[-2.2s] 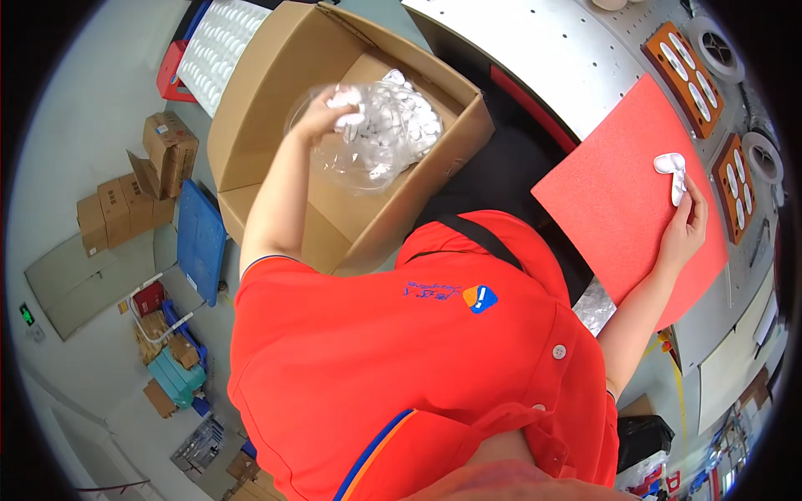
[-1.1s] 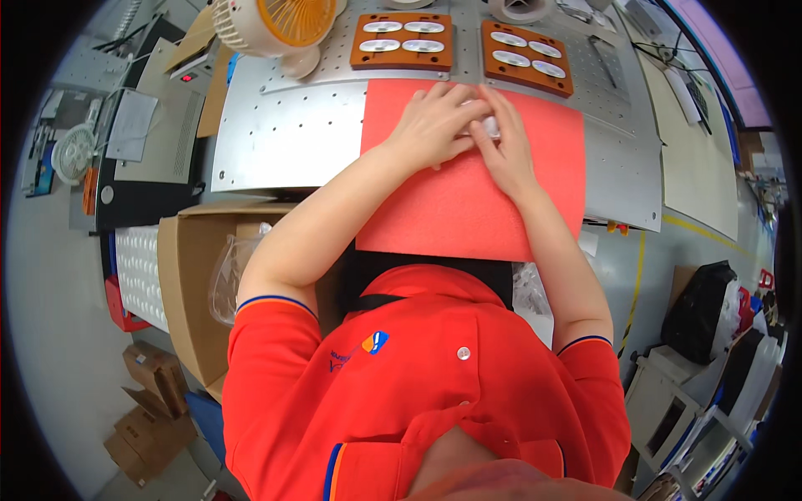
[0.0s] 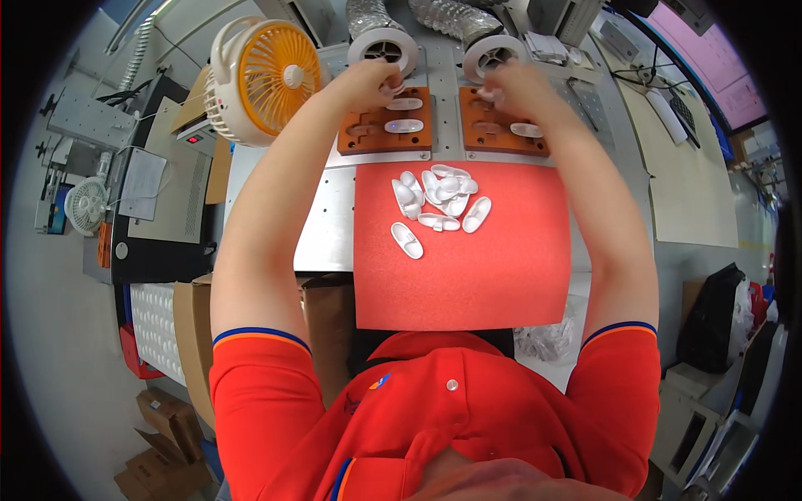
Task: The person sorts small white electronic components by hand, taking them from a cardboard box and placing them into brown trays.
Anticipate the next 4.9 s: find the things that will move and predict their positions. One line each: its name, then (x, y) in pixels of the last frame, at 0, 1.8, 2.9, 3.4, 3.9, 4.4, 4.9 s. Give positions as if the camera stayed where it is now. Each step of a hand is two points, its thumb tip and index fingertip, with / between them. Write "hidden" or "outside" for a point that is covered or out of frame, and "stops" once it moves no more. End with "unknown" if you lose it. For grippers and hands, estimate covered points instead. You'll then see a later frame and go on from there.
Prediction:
white oval plastic part: hidden hidden hidden hidden (399, 200) (386, 192) (434, 149)
white oval plastic part: hidden hidden hidden hidden (502, 168) (510, 192) (511, 105)
left hand: (384, 105)/(391, 94) (534, 357)/(547, 349) (370, 109)/(370, 102) (360, 169)/(378, 155) (393, 198)/(407, 189) (390, 193)/(377, 184) (483, 115)/(488, 101)
right hand: (498, 99)/(494, 89) (583, 338)/(583, 331) (412, 107)/(411, 95) (455, 137)/(448, 120) (497, 173)/(494, 154) (533, 200)/(517, 197) (521, 116)/(514, 105)

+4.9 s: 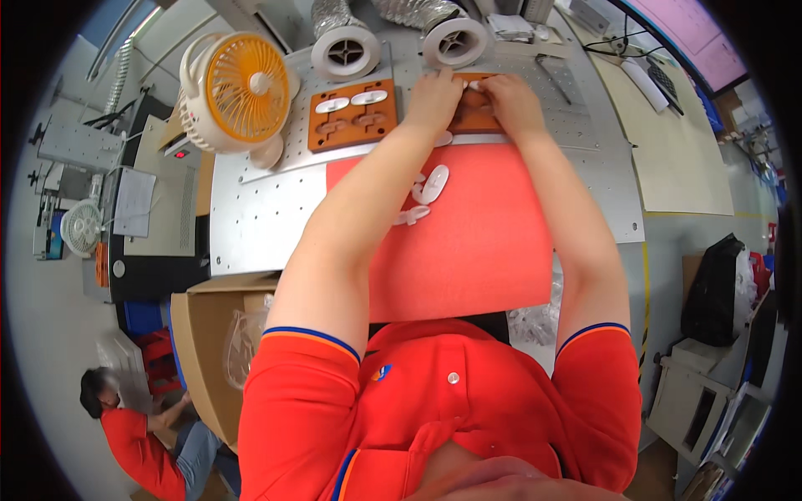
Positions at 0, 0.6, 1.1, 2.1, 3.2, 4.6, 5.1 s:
white oval plastic part: (400, 136) (450, 87) stops
white oval plastic part: hidden (417, 124) (433, 120) (332, 125) stops
white oval plastic part: hidden (423, 141) (462, 158) (453, 109) stops
white oval plastic part: hidden hidden hidden (384, 180) (382, 142) (370, 117) (370, 117)
white oval plastic part: hidden hidden hidden (437, 185) (479, 166) hidden (490, 111)
left hand: (449, 98)/(453, 84) (405, 128)/(408, 122) (426, 127)/(418, 121) (378, 173)/(385, 160) (375, 149)/(378, 141) (346, 233)/(355, 214) (297, 328)/(295, 321)
right hand: (489, 94)/(480, 85) (430, 146)/(425, 138) (469, 159)/(464, 148) (454, 190)/(442, 183) (486, 169)/(475, 153) (415, 195)/(399, 176) (427, 179)/(414, 165)

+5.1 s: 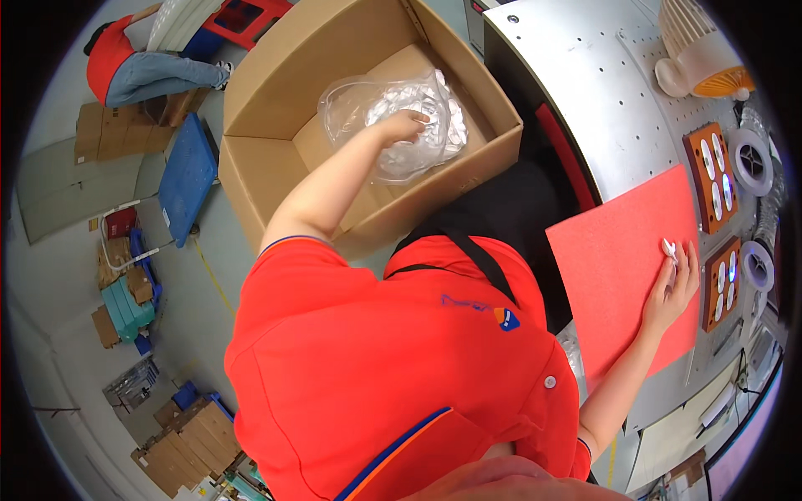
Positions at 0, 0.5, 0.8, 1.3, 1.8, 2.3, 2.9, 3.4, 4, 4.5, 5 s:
handful of white plastic parts: hidden hidden hidden hidden hidden (399, 126) (373, 101) (665, 222) (662, 242) (668, 264) (668, 264)
left hand: (426, 127)/(427, 118) (430, 164)/(454, 137) (428, 164)/(449, 138) (446, 154)/(442, 118) (453, 159)/(448, 133) (417, 127)/(418, 120) (394, 114)/(404, 95) (658, 255)/(678, 249) (650, 244)/(677, 243) (427, 126)/(423, 131) (459, 144)/(466, 110)
right hand: (671, 260)/(679, 245) (676, 268)/(682, 255) (676, 263)/(682, 251) (690, 281)/(697, 272) (690, 286)/(696, 276) (687, 278)/(692, 267) (685, 275)/(690, 264) (694, 297)/(706, 287) (694, 273)/(699, 260) (698, 288)/(701, 273) (691, 281)/(696, 269)

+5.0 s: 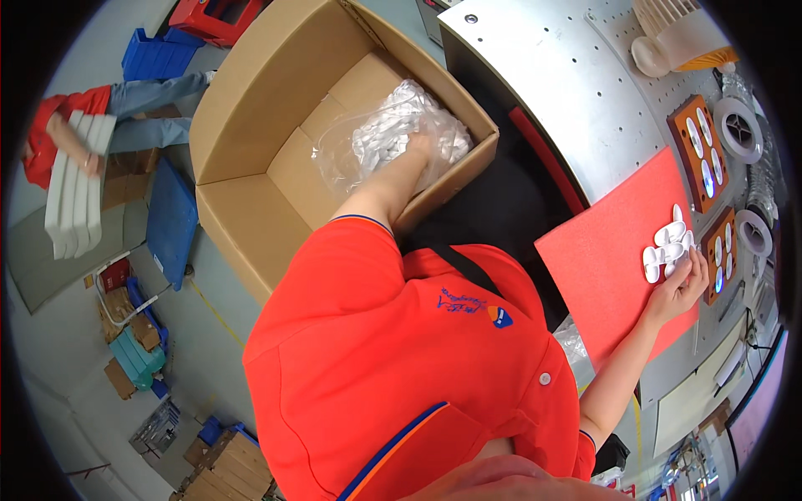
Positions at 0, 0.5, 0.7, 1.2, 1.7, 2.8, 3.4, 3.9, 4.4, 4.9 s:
handful of white plastic parts: hidden hidden hidden (415, 156) (367, 122) (671, 271) stops
white oval plastic part: (704, 127) (704, 127) (704, 127) (704, 127) (704, 127) (704, 127) (704, 127) (704, 127) (716, 156) hidden
white oval plastic part: (718, 250) (718, 250) (718, 250) (718, 250) (718, 250) (718, 250) (718, 250) (710, 234) hidden hidden
left hand: (442, 160)/(445, 125) (448, 170)/(447, 146) (443, 179)/(443, 160) (426, 149)/(426, 146) (367, 97)/(379, 103) (661, 291)/(684, 294) (652, 275)/(678, 274) (670, 122)/(676, 128) (699, 142)/(707, 141) (690, 162)/(704, 165)
right hand: (689, 262)/(693, 248) (688, 257)/(692, 246) (687, 256)/(691, 245) (683, 262)/(684, 249) (684, 259)/(684, 246) (666, 299)/(702, 296) (655, 289)/(686, 275) (712, 240)/(713, 235) (727, 251)/(732, 239) (714, 276)/(723, 264)

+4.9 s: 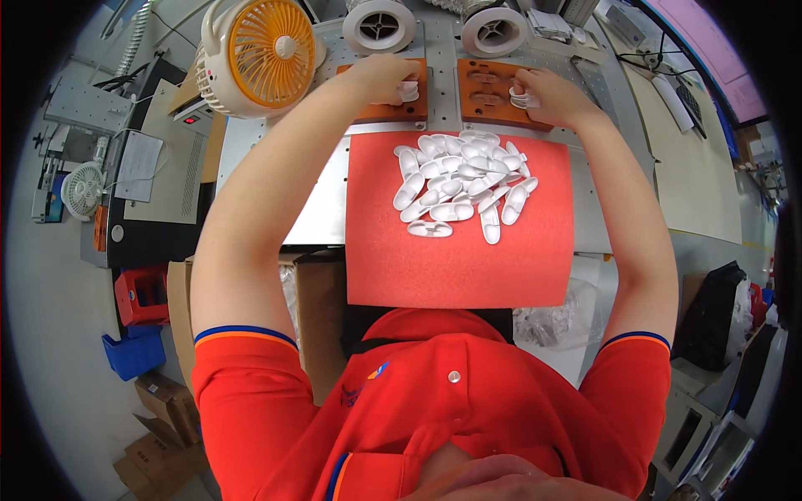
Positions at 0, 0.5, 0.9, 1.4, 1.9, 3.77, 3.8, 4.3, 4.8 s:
stack of white plastic parts: (409, 91) (535, 115) (628, 292) hidden hidden hidden hidden hidden hidden
white oval plastic part: hidden hidden hidden hidden (455, 216) (361, 81) stops
white oval plastic part: hidden hidden hidden hidden (489, 230) (401, 78) stops
white oval plastic part: hidden hidden hidden hidden hidden (410, 175) (404, 176) (392, 164) (491, 79)
white oval plastic part: hidden hidden hidden hidden hidden hidden hidden (472, 144) (514, 83)
left hand: (397, 100)/(409, 82) (552, 133)/(525, 92) (611, 345)/(639, 304) (506, 320)/(530, 304) (422, 232)/(438, 221) (401, 172)/(409, 172) (394, 170)/(402, 171) (399, 166)/(395, 159) (483, 92)/(486, 83)
right hand: (533, 107)/(524, 90) (581, 127)/(567, 113) (624, 289)/(618, 272) (581, 324)/(573, 315) (503, 235)/(486, 233) (468, 165)/(452, 164) (467, 163)/(451, 163) (489, 151)/(475, 145) (524, 97)/(517, 85)

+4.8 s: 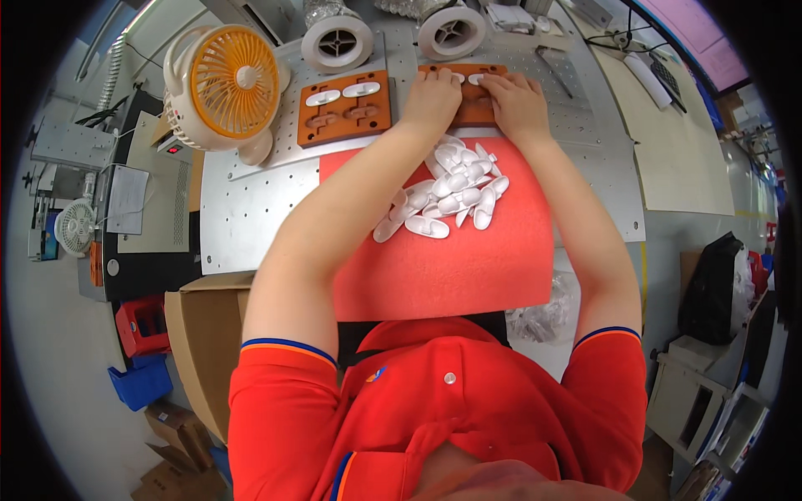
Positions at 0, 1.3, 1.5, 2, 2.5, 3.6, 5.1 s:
white oval plastic part: hidden (370, 167) (354, 172) (372, 168) (332, 115) stops
white oval plastic part: hidden (501, 157) (502, 155) (511, 147) (445, 98) (458, 95) (458, 95)
white oval plastic part: hidden (413, 147) (413, 147) (413, 147) (413, 147) (411, 144) (369, 103)
white oval plastic part: hidden hidden hidden hidden hidden (506, 152) (503, 96)
left hand: (448, 91)/(451, 82) (371, 174)/(388, 141) (342, 170)/(349, 141) (356, 173)/(365, 167) (321, 134)/(334, 115) (378, 155)/(396, 146) (429, 232)/(420, 168)
right hand: (490, 92)/(482, 80) (509, 157)/(498, 147) (515, 146)/(505, 141) (526, 155)/(520, 150) (466, 109)/(448, 97) (516, 157)/(509, 149) (430, 175)/(428, 143)

